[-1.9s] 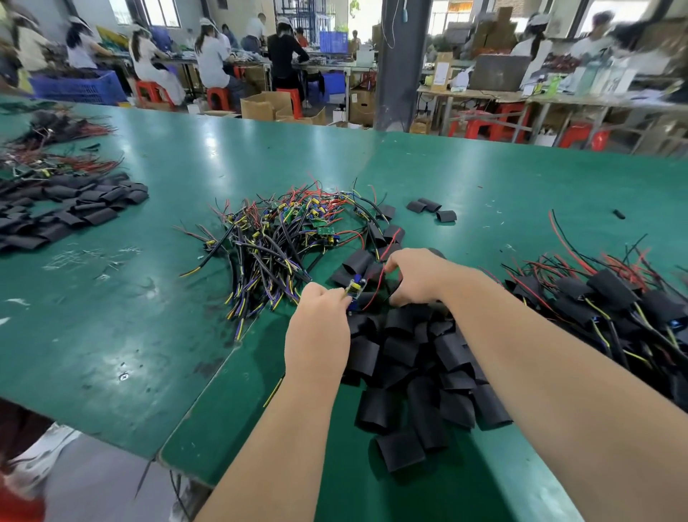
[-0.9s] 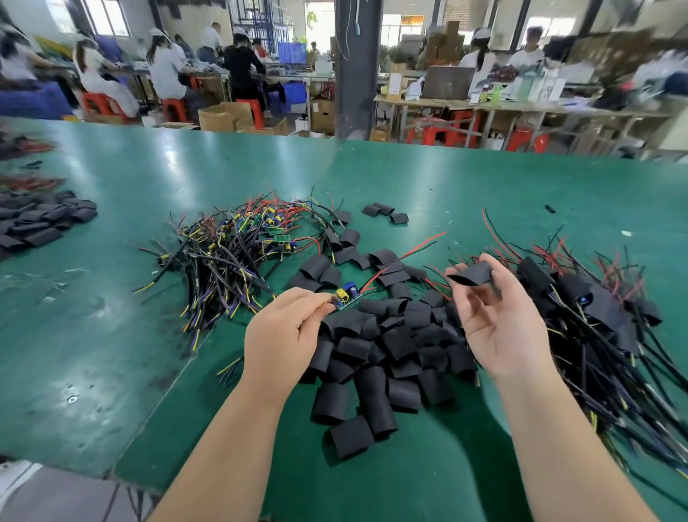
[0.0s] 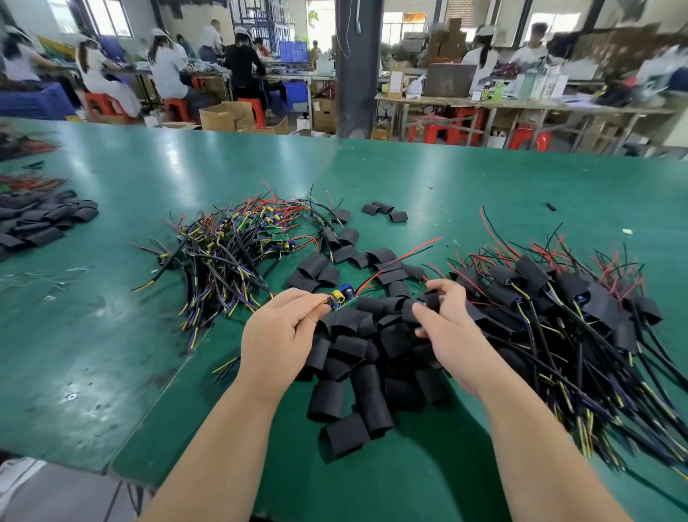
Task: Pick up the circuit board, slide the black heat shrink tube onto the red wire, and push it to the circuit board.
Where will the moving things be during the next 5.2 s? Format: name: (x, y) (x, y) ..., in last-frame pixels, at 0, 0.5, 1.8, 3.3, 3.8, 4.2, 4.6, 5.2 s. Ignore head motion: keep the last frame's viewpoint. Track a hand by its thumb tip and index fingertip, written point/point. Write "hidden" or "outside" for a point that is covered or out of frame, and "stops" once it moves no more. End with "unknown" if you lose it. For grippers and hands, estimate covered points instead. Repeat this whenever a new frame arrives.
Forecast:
small circuit board with wires: (341, 295) (355, 304) (361, 302) (356, 296) (363, 305) (362, 306) (366, 304) (411, 274)
black heat shrink tube: (421, 307) (476, 277) (422, 278) (393, 292) (384, 300) (381, 300) (386, 300) (421, 271)
left hand: (322, 302)/(327, 298) (332, 309)/(336, 304) (340, 307)/(344, 301) (333, 298)/(340, 292) (352, 306)/(354, 299) (345, 304)/(353, 305) (348, 311)/(354, 310) (324, 293)/(311, 290)
right hand: (415, 301)/(422, 286) (491, 265)/(468, 260) (422, 279)/(419, 251) (394, 297)/(389, 277) (385, 296)/(379, 285) (388, 295)/(374, 286) (391, 287)/(383, 295) (407, 276)/(427, 270)

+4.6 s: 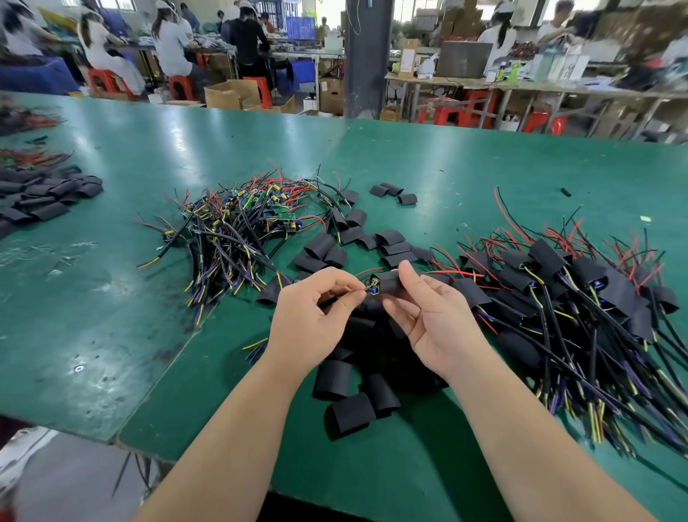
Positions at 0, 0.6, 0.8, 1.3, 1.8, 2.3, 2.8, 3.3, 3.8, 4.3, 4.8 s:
small circuit board with wires: (375, 284) (423, 255) (522, 212) hidden hidden hidden hidden hidden hidden hidden hidden
black heat shrink tube: (396, 281) (433, 252) (524, 202) (537, 260) stops
small circuit board with wires: hidden hidden (314, 286) (301, 288) (309, 271) (372, 292) (382, 290) (374, 274) (326, 264) (326, 266) (325, 260)
left hand: (357, 291)/(363, 291) (333, 271)/(319, 268) (300, 263)/(305, 271) (287, 293)/(287, 263) (290, 277)/(291, 267) (351, 289)/(350, 267) (376, 301)/(368, 299) (344, 271)/(353, 259) (294, 269)/(302, 278) (303, 269)/(309, 263) (303, 266)/(308, 261)
right hand: (402, 267)/(393, 276) (419, 257)/(439, 250) (523, 213)/(535, 208) (460, 275)/(454, 263) (421, 303)/(408, 295) (371, 310)/(375, 265) (389, 276)/(390, 276) (383, 278)/(374, 260) (447, 287)/(430, 267) (415, 307)/(416, 283) (396, 292)/(410, 310)

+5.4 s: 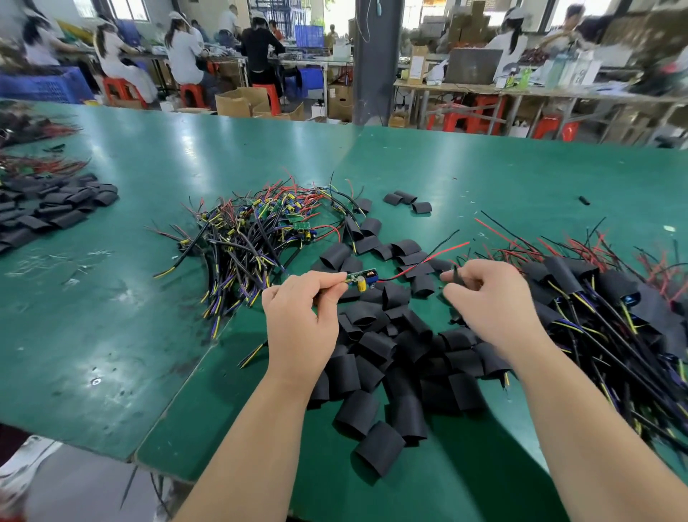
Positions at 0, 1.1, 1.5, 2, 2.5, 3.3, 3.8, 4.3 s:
small circuit board with wires: (363, 279) (381, 295) (388, 296) (394, 297) (390, 300) (422, 287) hidden hidden
black heat shrink tube: (460, 278) (500, 268) (429, 287) (436, 283) (421, 291) (432, 283) (550, 279) (562, 278)
left hand: (338, 283)/(346, 277) (356, 291)/(365, 286) (363, 297)/(374, 291) (371, 303)/(378, 295) (374, 306)/(380, 296) (370, 298)/(371, 292) (298, 307)/(287, 269) (256, 244)/(231, 259)
right hand: (451, 289)/(479, 295) (524, 255)/(500, 258) (430, 290)/(423, 263) (433, 286)/(423, 268) (420, 291)/(408, 279) (414, 284)/(417, 265) (537, 278)/(538, 261) (469, 286)/(462, 277)

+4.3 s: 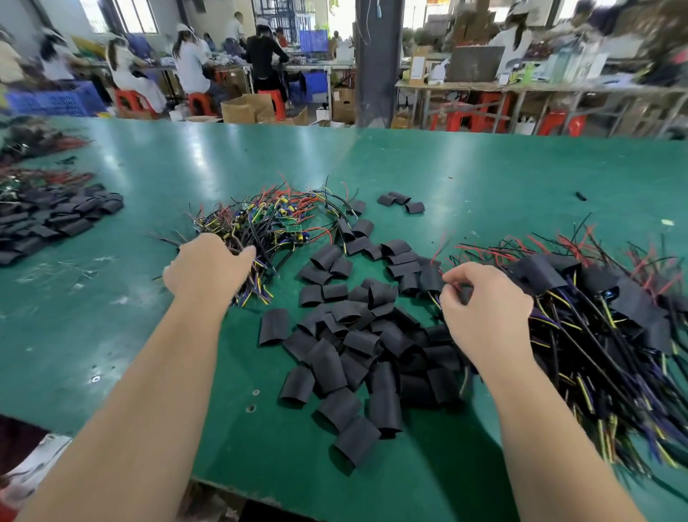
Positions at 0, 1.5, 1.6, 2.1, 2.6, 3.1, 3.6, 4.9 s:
small circuit board with wires: hidden (383, 295) (363, 294) (317, 272) (313, 268) (300, 262) (298, 260) (295, 257)
left hand: (247, 248)/(223, 262) (354, 295)/(361, 293) (335, 296)/(341, 297) (300, 289)/(305, 300) (295, 285)/(304, 296) (287, 280)/(297, 288) (285, 280)/(296, 286) (283, 275)/(292, 284)
right hand: (449, 284)/(443, 276) (397, 278)/(388, 293) (394, 285)/(400, 271) (354, 318)/(350, 284) (387, 301)/(395, 259) (378, 309)/(369, 296) (335, 354)/(326, 339) (316, 300)/(308, 280)

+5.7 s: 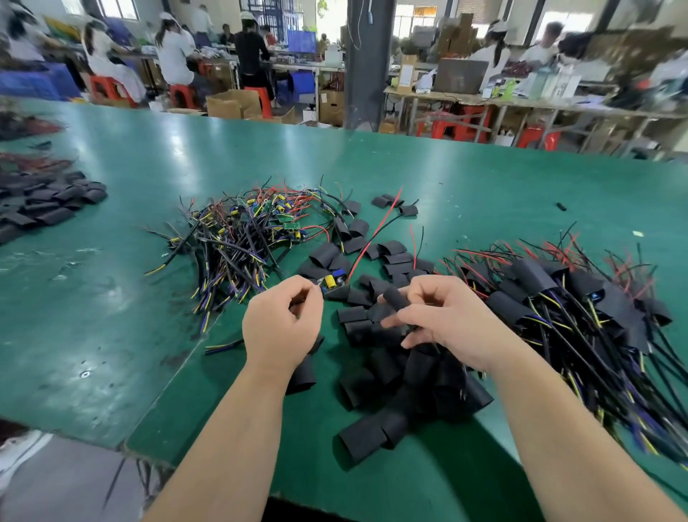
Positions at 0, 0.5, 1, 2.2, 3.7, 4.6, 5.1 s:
small circuit board with wires: (333, 280) (348, 316) (347, 316) (376, 302) (377, 301) (378, 307) (378, 313)
black heat shrink tube: (398, 301) (479, 269) (469, 269) (411, 295) (416, 292) (408, 302) (389, 309)
left hand: (313, 288)/(312, 305) (323, 313)/(313, 332) (320, 315)/(311, 333) (353, 305)/(364, 322) (357, 306)/(369, 327) (365, 311)/(377, 329) (366, 321)/(371, 332)
right hand: (393, 320)/(426, 317) (484, 260)/(488, 260) (479, 257)/(473, 265) (409, 309)/(424, 280) (412, 311)/(423, 277) (400, 318)/(401, 291) (377, 322)/(379, 273)

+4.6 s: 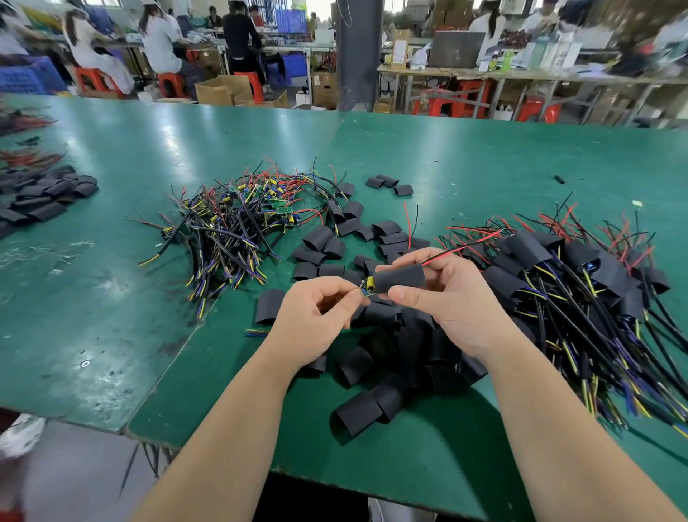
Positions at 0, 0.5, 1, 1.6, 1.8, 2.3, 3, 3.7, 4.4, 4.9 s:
small circuit board with wires: (369, 285) (370, 292) (541, 217) hidden hidden hidden hidden hidden hidden hidden
black heat shrink tube: (399, 279) (380, 288) (543, 210) (528, 248) stops
left hand: (357, 290)/(369, 307) (359, 301)/(364, 311) (299, 265)/(309, 268) (286, 280)/(295, 269) (281, 286)/(281, 266) (288, 288)/(283, 266) (268, 254)/(257, 258) (227, 252)/(233, 256) (230, 230)/(245, 230) (313, 292)/(361, 282)
right hand: (390, 295)/(392, 269) (369, 301)/(369, 252) (546, 211)/(566, 210) (460, 285)/(440, 276) (459, 296)/(449, 266) (424, 294)/(413, 264) (429, 287)/(415, 267) (420, 293)/(425, 264) (425, 293)/(425, 265) (417, 285)/(401, 258)

